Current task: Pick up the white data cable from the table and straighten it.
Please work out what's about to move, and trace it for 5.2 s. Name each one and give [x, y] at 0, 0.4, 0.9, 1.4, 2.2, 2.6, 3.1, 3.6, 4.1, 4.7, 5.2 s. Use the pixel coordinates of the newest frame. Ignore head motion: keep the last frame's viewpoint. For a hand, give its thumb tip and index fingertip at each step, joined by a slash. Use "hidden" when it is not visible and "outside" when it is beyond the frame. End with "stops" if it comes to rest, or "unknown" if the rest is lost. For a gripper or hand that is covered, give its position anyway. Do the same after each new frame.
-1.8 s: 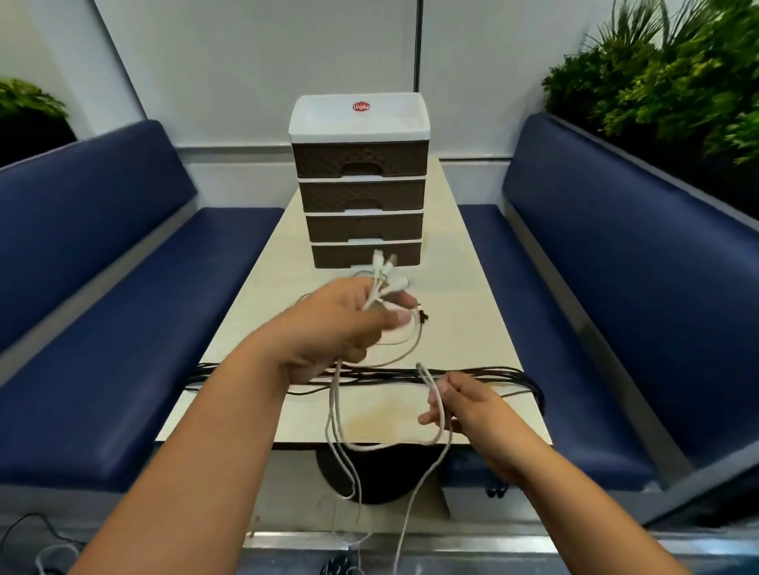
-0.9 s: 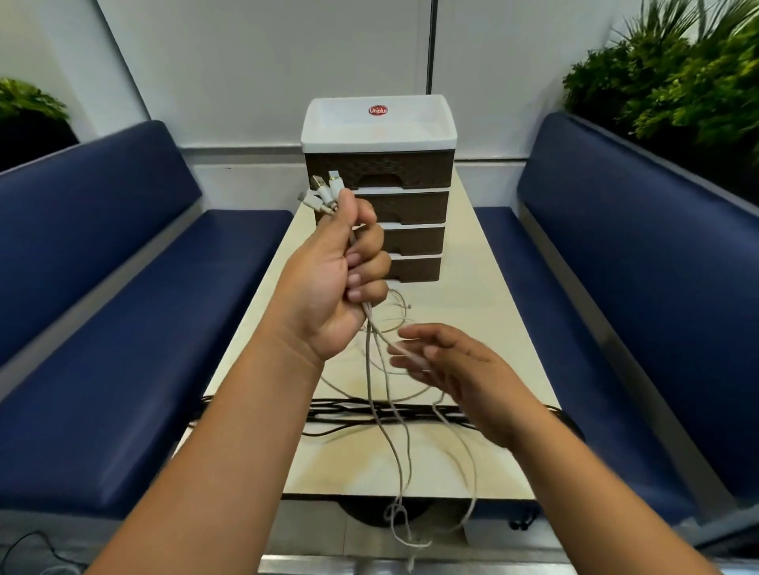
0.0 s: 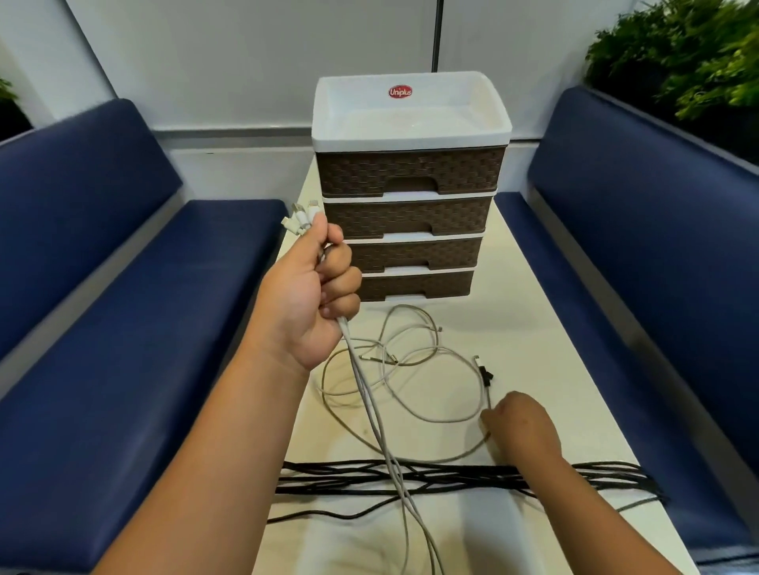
bunch of white data cables: [371, 409] [359, 401] [390, 390] [342, 376] [362, 376] [391, 412] outside outside outside outside [485, 562]
off-white cable with black tie: [374, 448] [421, 379] [403, 396] [407, 328] [465, 315] [300, 269] [404, 548] outside outside hidden hidden
thin white data cable: [409, 311] [409, 311] [409, 311] [409, 311] [398, 357] [393, 375] [567, 444] hidden hidden hidden hidden
left hand: [319, 217]/[338, 242] [331, 230]/[352, 251] [379, 214]/[394, 248] [240, 164]/[268, 199] [375, 193]/[381, 237] [379, 167]/[393, 221] [521, 265]/[551, 354] outside [558, 476]/[582, 512] [656, 431]/[623, 571] [416, 243]/[396, 342]
right hand: [494, 413]/[504, 427] [508, 263]/[507, 250] [378, 305]/[372, 292] [448, 357]/[443, 370] [429, 193]/[424, 122] [403, 336]/[394, 343] [567, 409]/[549, 401] outside [693, 550]/[677, 565] outside outside

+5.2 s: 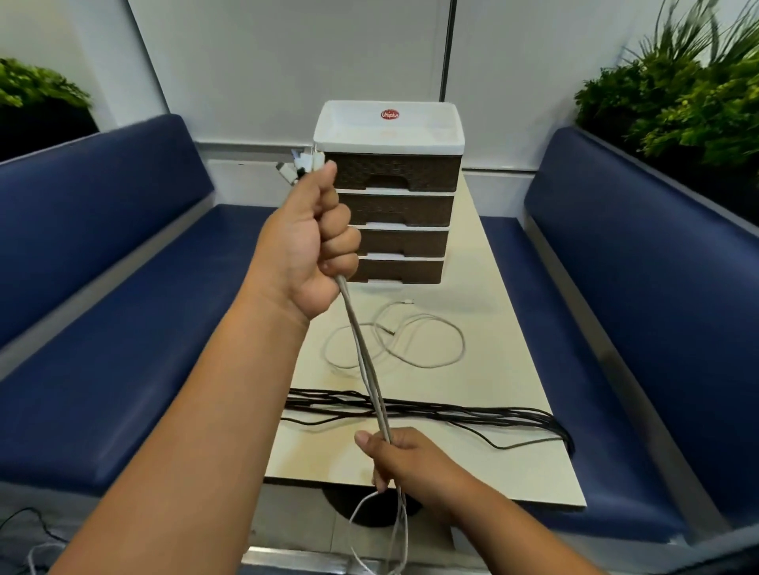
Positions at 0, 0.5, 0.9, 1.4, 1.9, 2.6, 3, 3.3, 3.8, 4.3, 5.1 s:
bunch of white data cables: [370, 379] [330, 323] [318, 308] [321, 319] [348, 307] [337, 331] [349, 372] [359, 405] [351, 451] [352, 447] [372, 426]
white data cable: [409, 350] [409, 350] [399, 338] [392, 330] [375, 365] [458, 319] [471, 435] [453, 500] [433, 453] [449, 426] [455, 456]
left hand: [333, 170]/[314, 214] [315, 182]/[300, 208] [315, 197]/[305, 216] [329, 210]/[343, 226] [346, 174]/[348, 198] [289, 136]/[293, 172] [293, 122]/[300, 167] [317, 139]/[318, 192] [317, 191]/[318, 249] [307, 209]/[308, 260] [326, 185]/[303, 239]
right hand: [353, 436]/[379, 469] [380, 331]/[370, 328] [371, 325]/[378, 325] [399, 254]/[397, 252] [354, 295]/[361, 304] [458, 288]/[441, 288] [455, 438]/[434, 447] [452, 509]/[433, 492] [470, 482]/[443, 471] [472, 424]/[469, 418] [510, 499]/[516, 524]

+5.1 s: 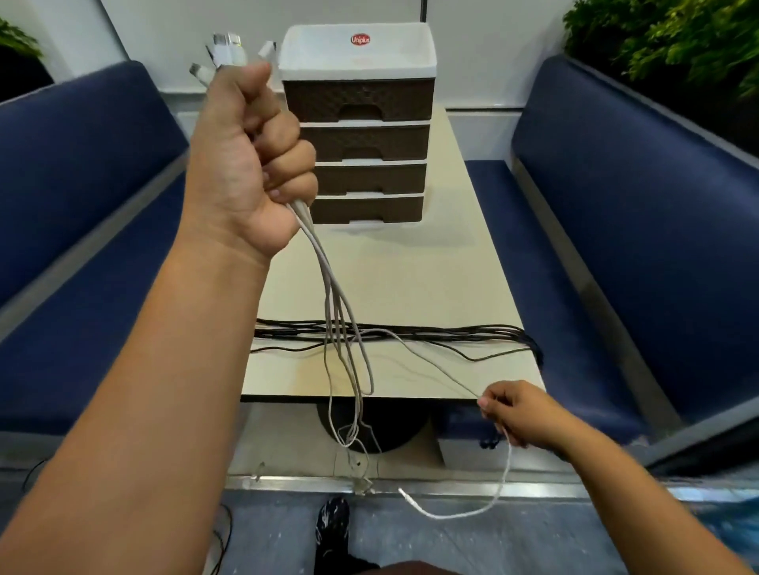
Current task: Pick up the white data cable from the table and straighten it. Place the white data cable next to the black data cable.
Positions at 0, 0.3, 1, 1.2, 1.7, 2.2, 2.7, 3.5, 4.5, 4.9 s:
bunch of white data cables: [338, 314] [348, 317] [346, 294] [316, 297] [262, 292] hidden hidden [290, 308] [340, 338] [365, 343]
left hand: [271, 74]/[253, 130] [293, 89]/[268, 144] [214, 73]/[197, 131] [126, 136]/[120, 184] [115, 271]/[114, 285] unknown
right hand: [481, 398]/[485, 418] [490, 468]/[495, 469] [380, 386]/[411, 403] [406, 383]/[439, 390] [345, 281]/[362, 300] unknown

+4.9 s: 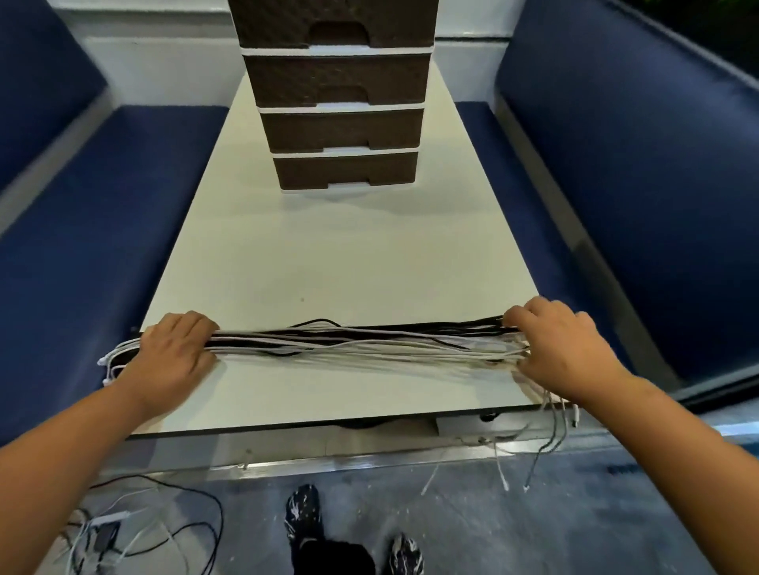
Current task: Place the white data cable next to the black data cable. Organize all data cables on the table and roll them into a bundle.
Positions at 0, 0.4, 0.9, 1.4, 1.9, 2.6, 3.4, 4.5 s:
bunch of white data cables: [368, 346] [387, 327] [333, 334] [348, 326] [342, 325] [234, 368] [211, 379] [268, 303]
bunch of black data cables: [362, 336] [362, 336] [362, 336] [393, 336] [425, 341] [298, 377] [320, 386] [327, 315]
left hand: [207, 348]/[210, 340] [207, 347]/[210, 340] [207, 348]/[210, 339] [205, 347]/[208, 339] [197, 371]/[191, 339] [131, 262]/[133, 277] [175, 245]/[183, 235] [73, 212]/[56, 252]
right hand: [523, 354]/[502, 323] [557, 308]/[564, 301] [395, 317]/[377, 268] [238, 341]/[243, 332] [223, 328]/[230, 336] [246, 390]/[251, 390] [51, 221]/[56, 219] [302, 329]/[332, 330]

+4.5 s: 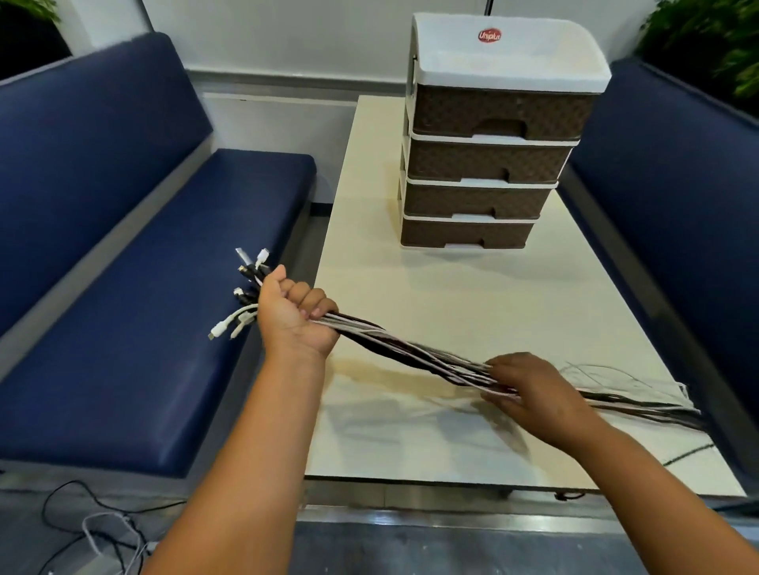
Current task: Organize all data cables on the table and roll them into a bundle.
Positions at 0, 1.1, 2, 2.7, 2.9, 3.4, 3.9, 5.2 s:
bunch of white data cables: [451, 365] [379, 375] [414, 360] [464, 344] [466, 359] [426, 356] [454, 363] [534, 377]
bunch of black data cables: [451, 371] [379, 381] [414, 370] [464, 354] [468, 373] [421, 361] [454, 374] [540, 379]
left hand: [292, 269]/[285, 304] [299, 309]/[327, 338] [371, 345]/[360, 356] [309, 328]/[307, 342] [317, 336]/[309, 353] [298, 337]/[296, 351] [315, 371]/[304, 380] [502, 363]/[480, 379]
right hand: [475, 392]/[486, 393] [369, 386]/[390, 393] [411, 387]/[429, 375] [586, 376]/[589, 361] [595, 353]/[562, 326] [418, 364]/[421, 356] [536, 376]/[554, 392] [713, 363]/[729, 370]

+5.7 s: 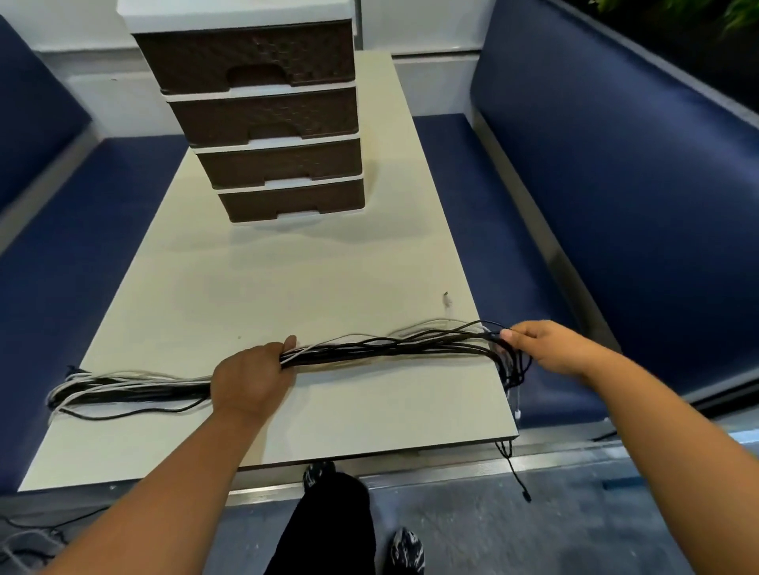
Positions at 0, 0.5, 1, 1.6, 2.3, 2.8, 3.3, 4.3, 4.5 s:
bunch of white data cables: [320, 346] [318, 348] [314, 348] [318, 348] [308, 349] [310, 354] [297, 360] [327, 356] [331, 357]
bunch of black data cables: [320, 354] [318, 357] [314, 358] [318, 359] [314, 355] [315, 359] [297, 369] [324, 367] [328, 367]
left hand: [291, 338]/[285, 357] [289, 343]/[285, 353] [287, 346]/[287, 346] [288, 348]/[286, 347] [289, 340]/[284, 354] [299, 365]/[275, 369] [423, 360]/[415, 311] [419, 354]/[422, 333] [421, 349]/[420, 337]
right hand: [499, 335]/[506, 357] [392, 355]/[396, 350] [433, 338]/[478, 334] [457, 330]/[436, 282] [453, 344]/[462, 350] [448, 346]/[462, 356] [444, 342]/[460, 355] [513, 381]/[528, 371] [550, 385]/[561, 380]

